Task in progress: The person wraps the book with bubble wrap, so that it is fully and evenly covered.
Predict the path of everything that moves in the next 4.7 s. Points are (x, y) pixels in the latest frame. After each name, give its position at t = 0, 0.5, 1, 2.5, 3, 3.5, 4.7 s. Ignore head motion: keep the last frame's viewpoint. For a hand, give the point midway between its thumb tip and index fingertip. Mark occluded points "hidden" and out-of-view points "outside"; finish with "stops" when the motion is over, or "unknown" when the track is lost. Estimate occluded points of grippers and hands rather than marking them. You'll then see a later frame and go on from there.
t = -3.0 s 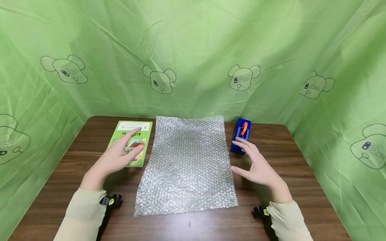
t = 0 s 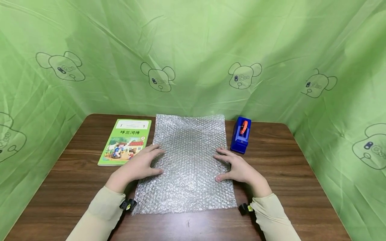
left hand: (162, 162) (161, 160) (162, 162) (162, 162) (168, 166) stops

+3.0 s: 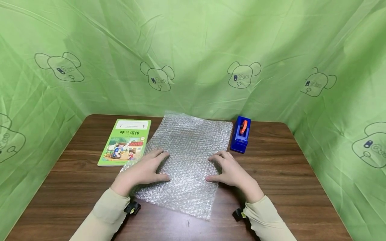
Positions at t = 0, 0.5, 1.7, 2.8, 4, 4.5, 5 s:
left hand: (168, 166) (168, 167) (167, 167) (165, 165) (165, 165) (165, 162) (140, 138)

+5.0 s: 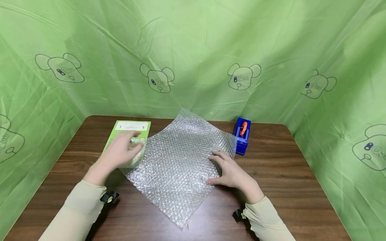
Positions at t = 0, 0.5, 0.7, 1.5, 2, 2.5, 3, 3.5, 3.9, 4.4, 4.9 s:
green illustrated book: (127, 142) (127, 142) (127, 142) (127, 142) (125, 143) (126, 143) (127, 142) (127, 141) (125, 143) (122, 136) (109, 122)
left hand: (139, 139) (109, 131) (105, 133) (110, 140) (111, 144) (113, 145) (111, 142) (108, 138) (108, 139) (104, 129) (86, 120)

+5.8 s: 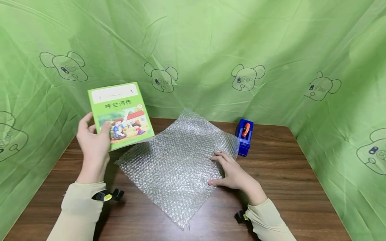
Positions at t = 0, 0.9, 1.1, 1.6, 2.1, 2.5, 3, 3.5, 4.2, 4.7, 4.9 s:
green illustrated book: (121, 115) (175, 139) (181, 145) (185, 154) stops
left hand: (98, 117) (156, 136) (162, 140) (168, 149) (169, 152) (168, 152) (168, 152) (168, 153) (169, 155) (170, 159) (169, 159)

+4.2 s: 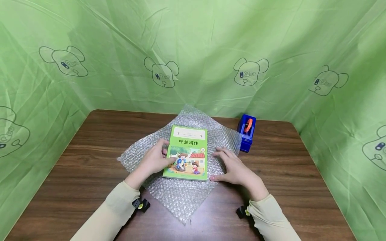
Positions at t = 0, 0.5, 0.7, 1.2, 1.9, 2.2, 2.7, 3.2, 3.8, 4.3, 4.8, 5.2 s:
left hand: (171, 152) (171, 156) (170, 155) (171, 154) (171, 154) (171, 154) (171, 154) (171, 154) (171, 154) (170, 148) (172, 163) (171, 168)
right hand: (211, 167) (211, 167) (211, 167) (211, 167) (210, 169) (208, 169) (207, 170) (201, 185) (205, 181) (208, 177) stops

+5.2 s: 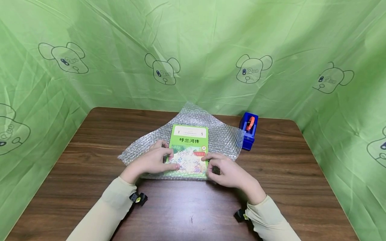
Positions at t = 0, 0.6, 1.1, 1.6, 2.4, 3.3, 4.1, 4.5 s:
left hand: (172, 166) (170, 165) (172, 162) (171, 162) (167, 162) (171, 118) (175, 114) (186, 116)
right hand: (208, 175) (203, 170) (199, 168) (197, 173) stops

